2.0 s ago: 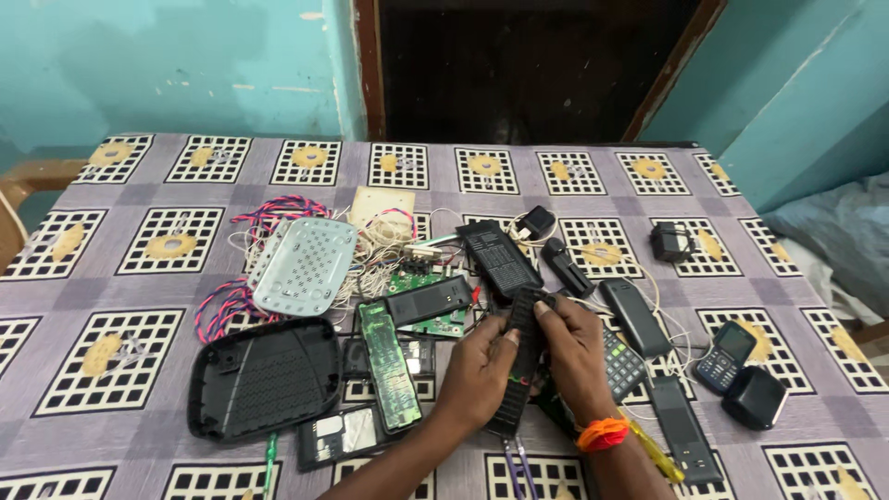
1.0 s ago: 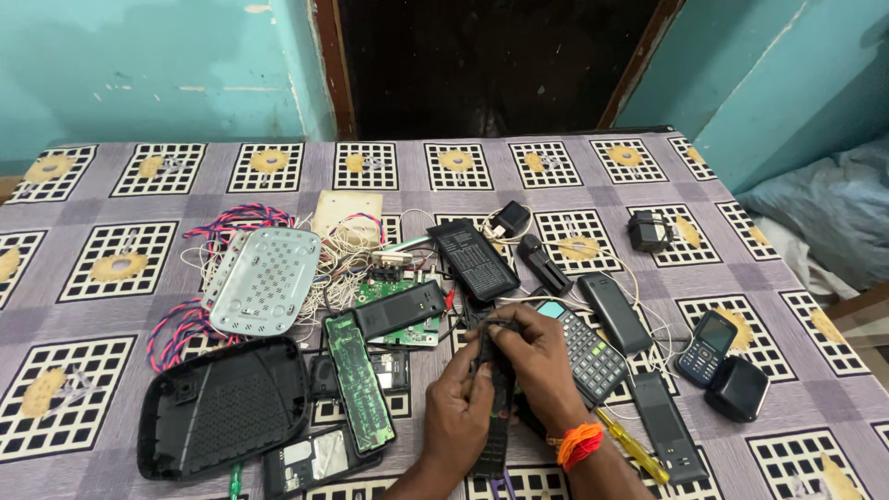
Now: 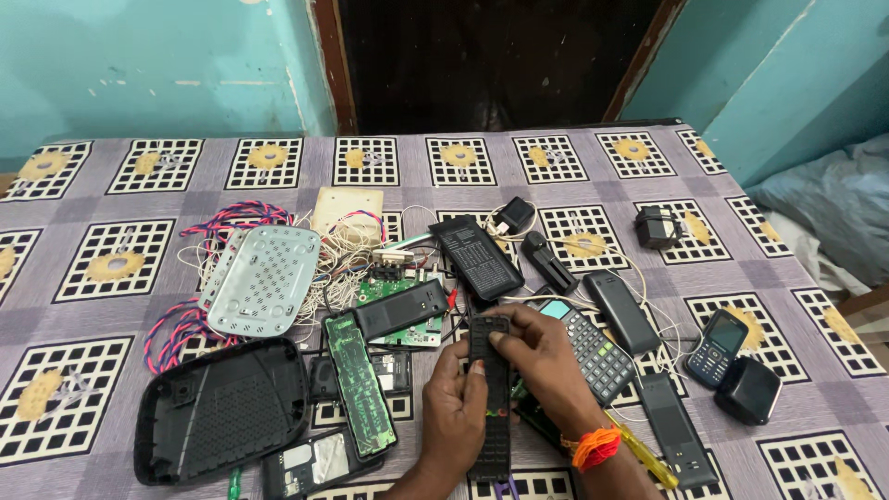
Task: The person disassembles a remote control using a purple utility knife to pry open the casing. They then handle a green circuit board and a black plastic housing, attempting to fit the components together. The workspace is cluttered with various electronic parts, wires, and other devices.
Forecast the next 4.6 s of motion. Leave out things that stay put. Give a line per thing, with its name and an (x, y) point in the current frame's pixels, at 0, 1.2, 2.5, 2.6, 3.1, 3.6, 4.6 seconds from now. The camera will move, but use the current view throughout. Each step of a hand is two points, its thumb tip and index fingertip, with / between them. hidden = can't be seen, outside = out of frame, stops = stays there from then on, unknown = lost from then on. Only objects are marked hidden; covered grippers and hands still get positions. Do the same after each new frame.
black remote front casing with keypad: (490, 397) (487, 392) (473, 398) (474, 398) (488, 370) (486, 366) (489, 347)
left hand: (482, 366)/(490, 348) (477, 365)/(483, 337) (460, 345)/(457, 342) (463, 345)/(457, 340) (484, 365)/(480, 355) (478, 364)/(476, 353) (474, 367)/(474, 355)
right hand: (496, 337)/(483, 323) (490, 348)/(482, 316) (494, 386)/(481, 324) (495, 385)/(483, 325) (507, 362)/(502, 306) (495, 374)/(498, 312) (494, 361)/(496, 334)

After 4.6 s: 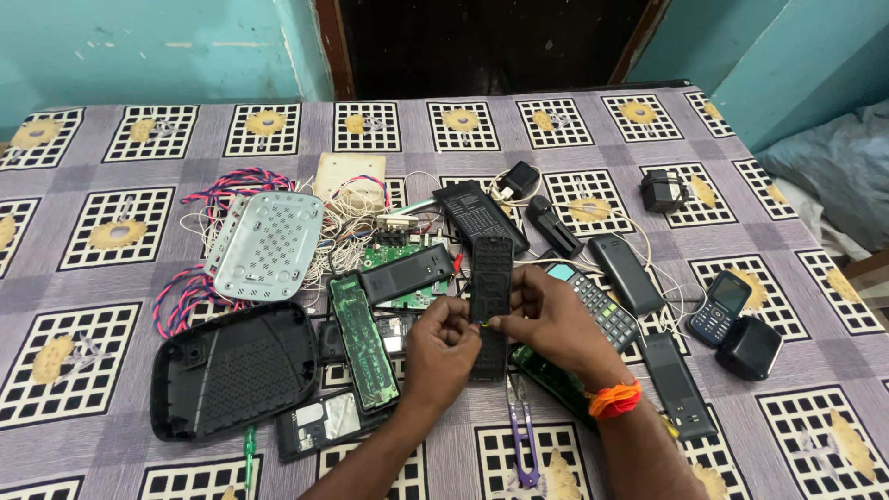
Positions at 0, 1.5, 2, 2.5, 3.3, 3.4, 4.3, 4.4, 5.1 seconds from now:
black remote front casing with keypad: (490, 308) (473, 299) (480, 301) (482, 295) (492, 295) (497, 283) (480, 273) (478, 271) (485, 265)
left hand: (475, 329)/(476, 317) (475, 314)/(480, 303) (463, 309)/(471, 307) (468, 311)/(474, 293) (479, 317)/(480, 298) (491, 330)/(492, 304) (468, 313)/(472, 300) (468, 312)/(472, 297) (470, 311)/(471, 288)
right hand: (496, 322)/(497, 296) (497, 300)/(496, 281) (498, 305)/(488, 304) (503, 301)/(496, 299) (510, 280)/(496, 284) (516, 275)/(506, 277) (502, 299)/(495, 299) (501, 296)/(494, 295) (507, 298)/(503, 290)

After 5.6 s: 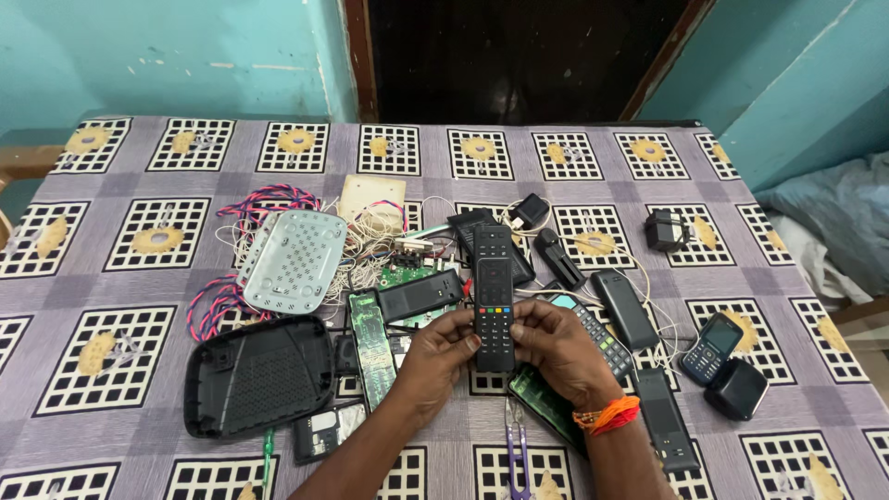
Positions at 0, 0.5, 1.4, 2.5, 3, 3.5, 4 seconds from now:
black remote front casing with keypad: (493, 297) (477, 335) (457, 421) (458, 427) stops
remote back housing with green circuit board: (371, 349) (371, 349) (371, 349) (371, 369) outside (377, 490) (378, 492)
left hand: (477, 338)/(481, 316) (466, 357)/(475, 345) (321, 472)/(330, 457) (328, 475)/(324, 445) outside/(361, 445) outside/(361, 439) outside/(362, 444)
right hand: (513, 327)/(508, 316) (509, 365)/(497, 337) (474, 447)/(483, 406) (367, 424)/(395, 404) outside outside/(476, 457) (462, 485)/(486, 452)

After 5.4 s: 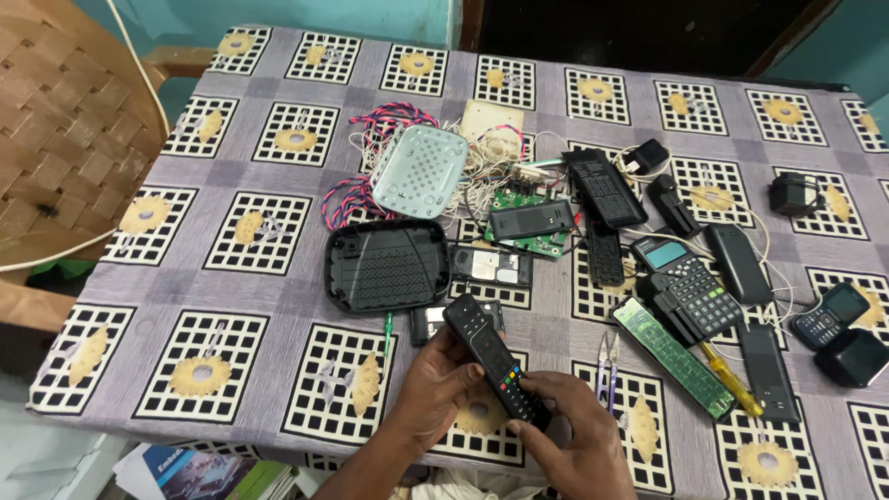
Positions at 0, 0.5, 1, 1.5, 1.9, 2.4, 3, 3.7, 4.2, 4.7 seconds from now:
black remote front casing with keypad: (496, 362) (516, 355) (551, 325) (555, 320) (544, 312) (543, 305) (545, 312) (519, 317) (541, 318) (558, 331)
remote back housing with green circuit board: (486, 372) (511, 334) (531, 303) (531, 290) (518, 289) (519, 288) (520, 288) (495, 299) hidden hidden
second black remote front casing: (603, 250) (603, 250) (603, 250) (603, 242) (611, 230) (642, 235) (642, 228) (607, 264) stops
small black battery holder: (670, 310) (670, 310) (663, 296) (666, 310) (668, 320) (670, 332) stops
left hand: (482, 368)/(482, 325) (505, 361)/(505, 327) (545, 312)/(547, 286) (540, 307)/(552, 281) (530, 308)/(540, 278) (530, 309)/(541, 280) (532, 308)/(544, 280) (513, 323)/(519, 294) (526, 311)/(538, 284) (546, 319)/(554, 292)
right hand: (515, 426)/(529, 384) (536, 424)/(550, 380) (681, 303)/(687, 285) (600, 258)/(625, 242) (640, 257)/(636, 247) (690, 246)/(670, 239) (710, 249)/(681, 232) (724, 250)/(707, 243) (838, 309)/(836, 297) (653, 248)/(645, 237)

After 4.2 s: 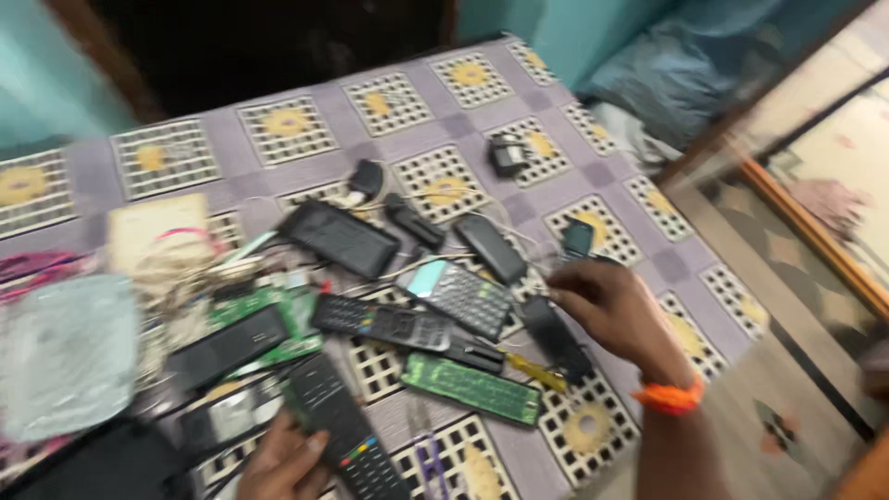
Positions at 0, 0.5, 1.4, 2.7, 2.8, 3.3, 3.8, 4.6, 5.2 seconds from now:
black remote front casing with keypad: (343, 431) (350, 464) (1, 481) (336, 479) (336, 477) (336, 473) (327, 470) (198, 429) (233, 413)
remote back housing with green circuit board: hidden hidden hidden (290, 447) (287, 443) (288, 440) (276, 445) (168, 453) (221, 437)
remote back housing with green circuit board: (471, 389) (471, 389) (471, 389) (471, 429) (467, 424) (445, 415) (429, 420) (367, 452) (367, 452)
left hand: (319, 441)/(322, 392) (327, 468)/(328, 415) outside (310, 467)/(314, 420) (311, 467)/(315, 421) (309, 463)/(316, 421) (302, 463)/(302, 418) (188, 449)/(167, 408) (213, 440)/(198, 404)
right hand: (561, 297)/(557, 282) (385, 336)/(375, 323) outside (513, 426)/(504, 431) (509, 426)/(499, 429) (489, 413)/(474, 417) (466, 450)/(463, 430) (228, 484)/(217, 412) (265, 448)/(252, 393)

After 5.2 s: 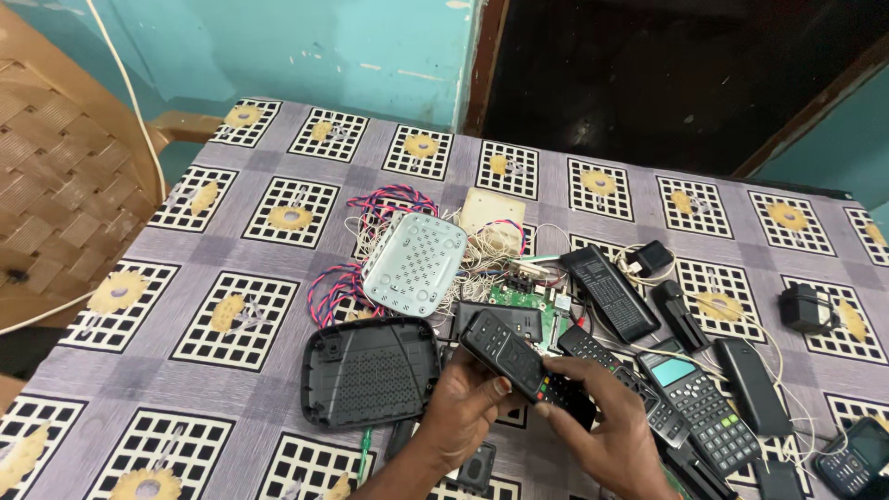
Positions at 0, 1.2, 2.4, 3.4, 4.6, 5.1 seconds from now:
black remote front casing with keypad: (528, 369) (529, 376) (554, 380) (550, 383) (546, 392) (544, 385)
remote back housing with green circuit board: (511, 381) (515, 388) (553, 394) (552, 399) (545, 407) (543, 401)
left hand: (509, 379)/(503, 346) (514, 385)/(510, 347) (514, 397)/(506, 371) (528, 421)/(512, 390) (533, 433)/(523, 396) (530, 420)/(525, 399)
right hand: (539, 412)/(549, 364) (539, 419)/(548, 378) (590, 421)/(588, 382) (593, 406)/(587, 380) (580, 418)/(581, 396) (575, 414)/(575, 392)

